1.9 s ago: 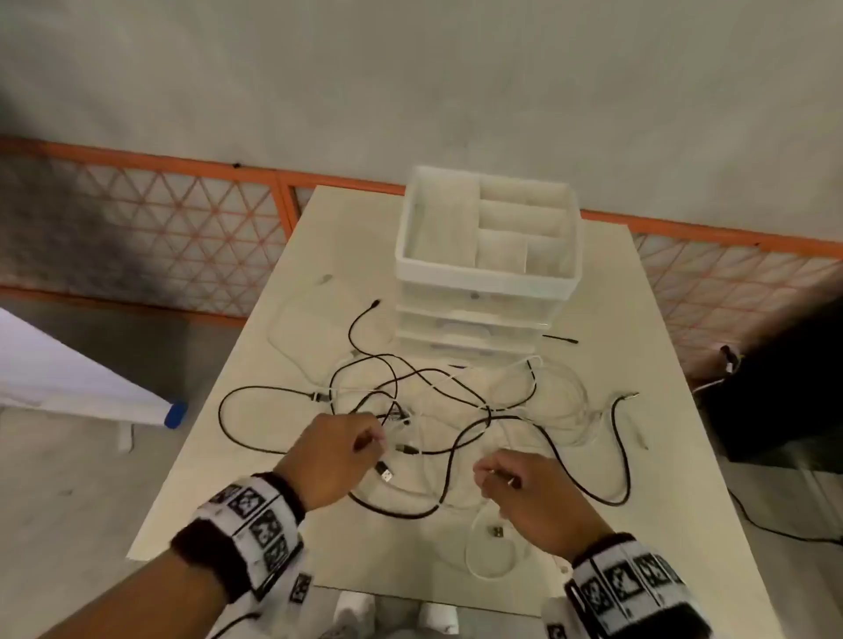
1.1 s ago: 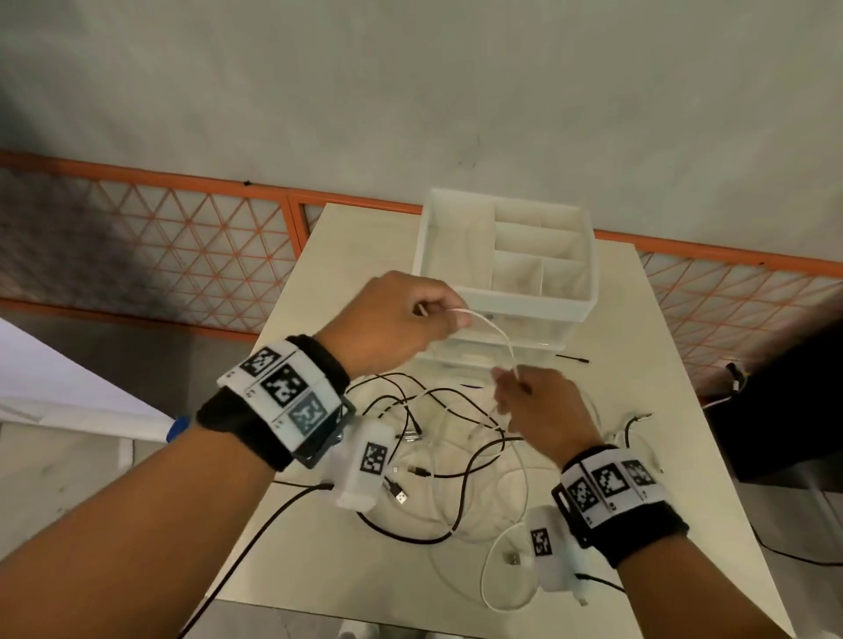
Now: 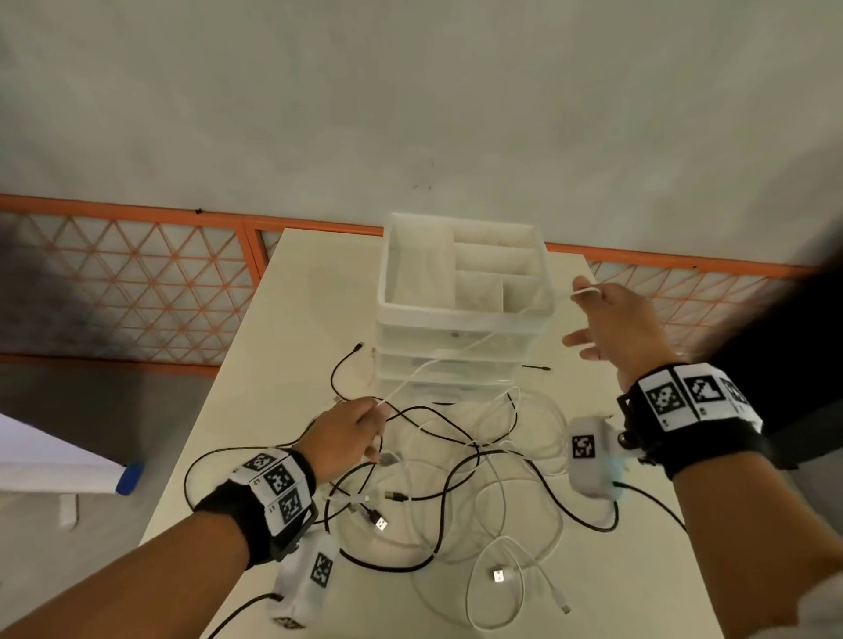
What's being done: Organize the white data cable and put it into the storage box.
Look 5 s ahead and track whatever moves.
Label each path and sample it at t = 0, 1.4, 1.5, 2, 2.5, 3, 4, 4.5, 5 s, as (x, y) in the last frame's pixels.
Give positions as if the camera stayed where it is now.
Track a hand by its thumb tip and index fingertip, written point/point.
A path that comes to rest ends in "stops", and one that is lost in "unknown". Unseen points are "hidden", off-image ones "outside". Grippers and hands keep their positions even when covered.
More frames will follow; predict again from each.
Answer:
bunch of white data cables: (474, 345) (483, 336) (474, 341) (478, 346) (495, 336) (503, 369) (479, 384) (493, 349) (530, 341)
left hand: (387, 402)/(378, 435) (403, 341)/(406, 372) (423, 341)/(423, 373) (423, 359)/(433, 397) (399, 385)/(411, 417) (471, 347)/(483, 387) (455, 404)/(472, 422) (405, 337)/(425, 366) (394, 393)/(400, 429)
right hand: (574, 280)/(568, 291) (600, 357)/(593, 366) (577, 378)/(577, 352) (547, 321)/(541, 327) (614, 271)/(612, 270) (470, 415)/(476, 415) (496, 407)/(488, 414) (608, 312)/(592, 335) (659, 238)/(644, 226)

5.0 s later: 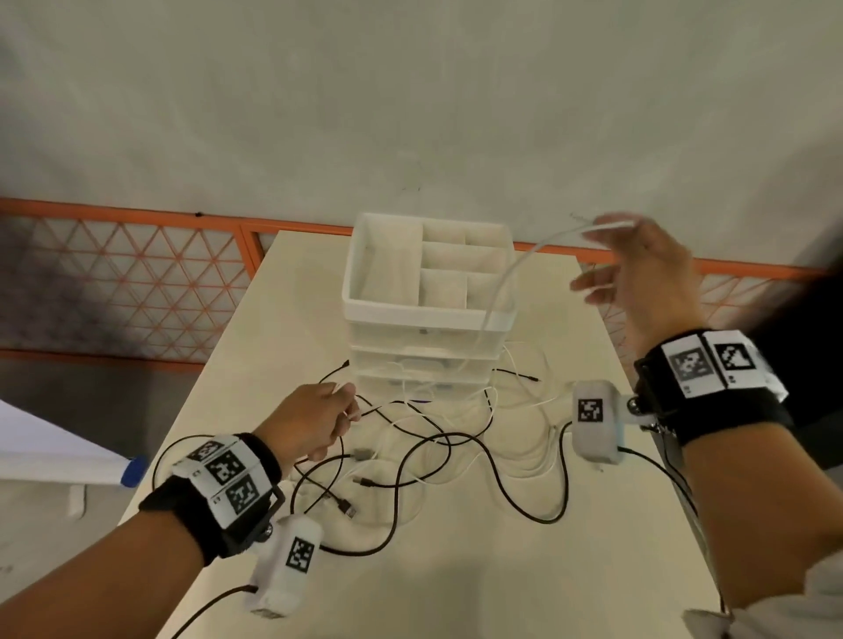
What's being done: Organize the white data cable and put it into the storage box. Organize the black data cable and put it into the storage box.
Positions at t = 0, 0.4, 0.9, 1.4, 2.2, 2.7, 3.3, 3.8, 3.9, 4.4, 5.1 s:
bunch of white data cables: (481, 336) (422, 346) (417, 343) (413, 384) (436, 378) (446, 418) (423, 402) (425, 390) (428, 395) (441, 359) (452, 378)
thick black data cable: (448, 433) (448, 433) (448, 433) (448, 433) (448, 433) (448, 433) (410, 445) (390, 375) (407, 366) (474, 372) (488, 370)
left hand: (352, 387)/(356, 421) (394, 356)/(403, 381) (394, 356)/(411, 384) (402, 351)/(404, 404) (367, 378)/(373, 402) (373, 445)/(350, 485) (323, 431)/(338, 435) (356, 389)/(363, 425) (356, 386)/(360, 421) (339, 285)/(324, 328) (377, 354)/(385, 372)
right hand: (607, 234)/(593, 222) (452, 388)/(431, 340) (459, 344)/(458, 356) (419, 380)/(406, 338) (501, 398)/(511, 406) (507, 402)/(515, 399) (417, 518)/(395, 511) (487, 308)/(477, 311) (522, 288)/(515, 293) (544, 405)/(548, 435) (573, 388)/(563, 337)

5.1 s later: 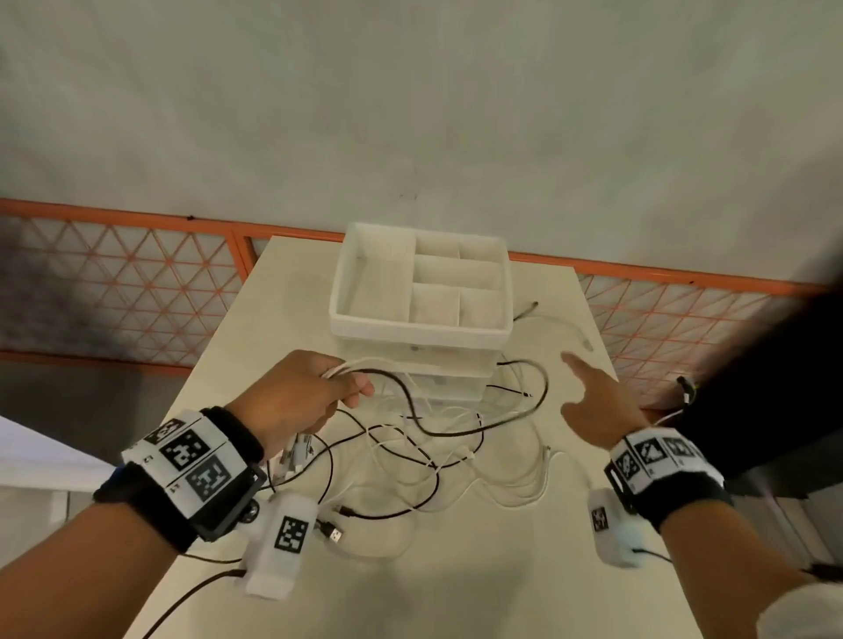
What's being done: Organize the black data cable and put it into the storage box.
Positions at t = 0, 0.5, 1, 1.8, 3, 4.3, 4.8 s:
bunch of white data cables: (441, 402) (456, 378) (438, 405) (437, 377) (437, 389) (439, 407) (440, 399)
thick black data cable: (468, 431) (469, 400) (464, 404) (464, 431) (458, 445) (467, 450) (466, 399)
left hand: (363, 375)/(371, 394) (397, 326)/(416, 359) (326, 413)/(341, 429) (336, 399)/(334, 420) (372, 361)/(374, 380) (368, 376)/(372, 407) (417, 424)/(410, 433)
right hand: (568, 410)/(559, 356) (485, 442)/(493, 447) (518, 398)/(525, 395) (534, 425)/(554, 375) (528, 368)/(529, 314) (551, 360)/(530, 327) (463, 400)/(447, 395)

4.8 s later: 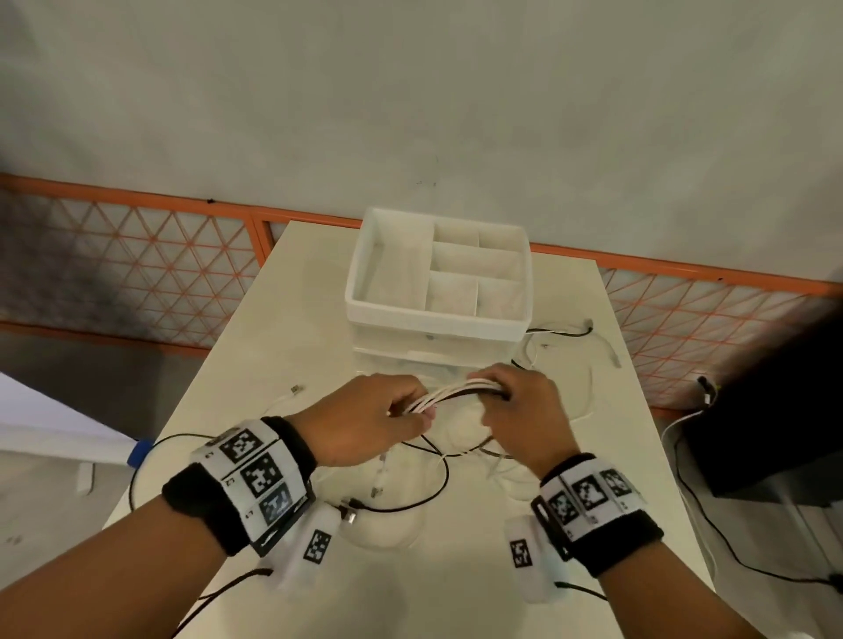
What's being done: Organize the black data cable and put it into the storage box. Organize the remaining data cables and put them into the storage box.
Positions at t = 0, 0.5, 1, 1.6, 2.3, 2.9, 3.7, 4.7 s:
bunch of white data cables: (454, 389) (431, 394) (431, 407) (436, 414) (438, 430) (476, 371) (497, 334) (446, 401)
thick black data cable: (481, 390) (464, 399) (457, 422) (459, 426) (441, 434) (496, 377) (492, 347) (459, 437)
left hand: (431, 413)/(423, 421) (400, 352)/(423, 382) (414, 369)/(436, 395) (443, 355)/(440, 409) (460, 379)/(448, 424) (384, 406)/(361, 442) (462, 271)/(461, 322) (379, 363)/(374, 398)
right hand: (478, 391)/(461, 385) (452, 394)/(436, 393) (424, 414)/(421, 400) (429, 419)/(438, 415) (412, 442)/(400, 438) (592, 345)/(575, 328) (450, 411)/(461, 408) (480, 498)/(489, 489)

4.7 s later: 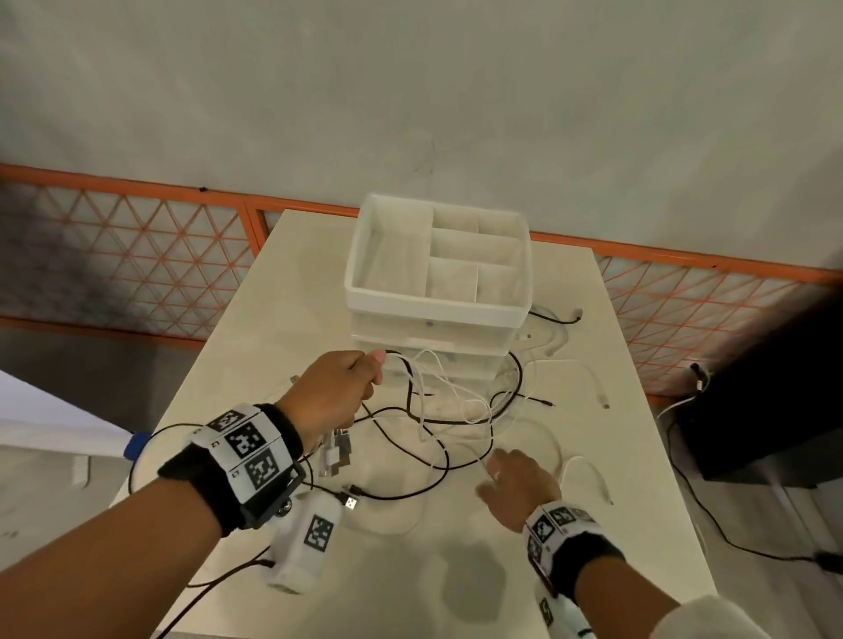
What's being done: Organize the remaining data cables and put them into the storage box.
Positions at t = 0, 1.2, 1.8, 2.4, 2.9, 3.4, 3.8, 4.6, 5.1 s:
bunch of white data cables: (448, 386) (451, 366) (447, 374) (444, 374) (444, 373) (444, 377) (456, 373) (469, 354) (436, 416)
thick black data cable: (461, 422) (469, 421) (459, 410) (458, 412) (451, 403) (457, 406) (455, 380) (469, 345) (446, 422)
left hand: (380, 350)/(376, 384) (390, 359)/(393, 383) (360, 347)/(368, 369) (362, 354)/(371, 374) (347, 333)/(357, 352) (371, 333)/(378, 359) (437, 338)/(443, 384) (383, 379)/(382, 405) (393, 390)/(391, 412)
right hand: (480, 483)/(488, 474) (526, 285)/(520, 285) (575, 326)/(568, 364) (559, 396)/(562, 352) (577, 410)/(614, 425) (578, 384)/(593, 322) (441, 412)/(422, 388) (551, 321)/(549, 321) (476, 424)/(473, 355)

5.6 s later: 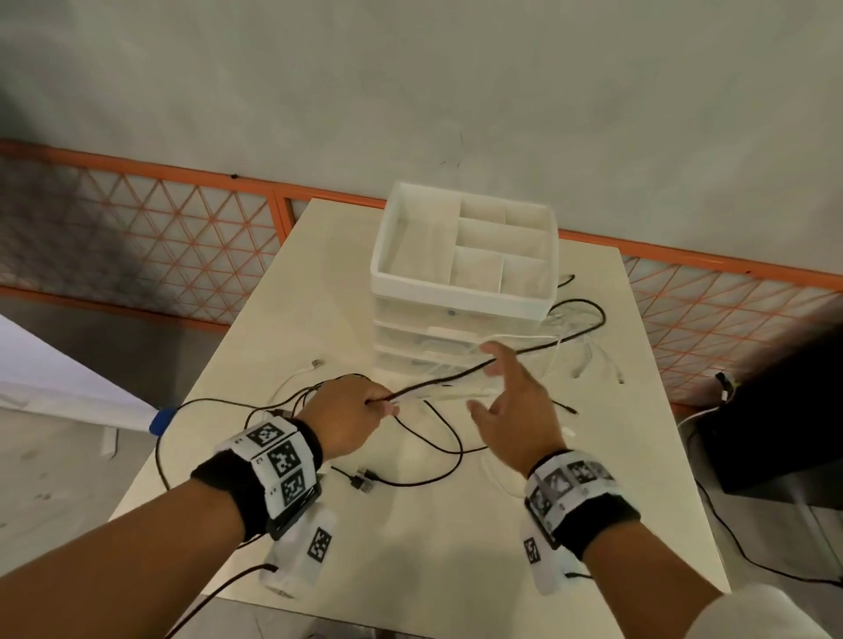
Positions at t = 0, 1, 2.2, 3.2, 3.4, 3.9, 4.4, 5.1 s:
bunch of white data cables: (454, 379) (450, 366) (471, 362) (456, 343) (464, 352) (486, 361) (486, 391) (443, 364)
thick black data cable: (481, 366) (463, 393) (478, 390) (481, 389) (476, 387) (492, 368) (492, 396) (486, 394)
thin black data cable: (441, 448) (503, 365) (490, 219) (499, 291) (492, 340) (487, 355) (487, 394) (467, 362)
left hand: (390, 401)/(396, 417) (388, 348)/(392, 367) (438, 308)/(439, 334) (397, 271)/(407, 326) (405, 298)/(407, 330) (422, 357)/(401, 391) (431, 396)/(445, 399) (393, 369)/(384, 384)
right hand: (469, 401)/(478, 351) (524, 362)/(518, 360) (496, 307)/(490, 334) (594, 340)/(580, 304) (572, 356)/(572, 317) (547, 369)/(542, 363) (515, 395)/(526, 400) (416, 439)/(406, 408)

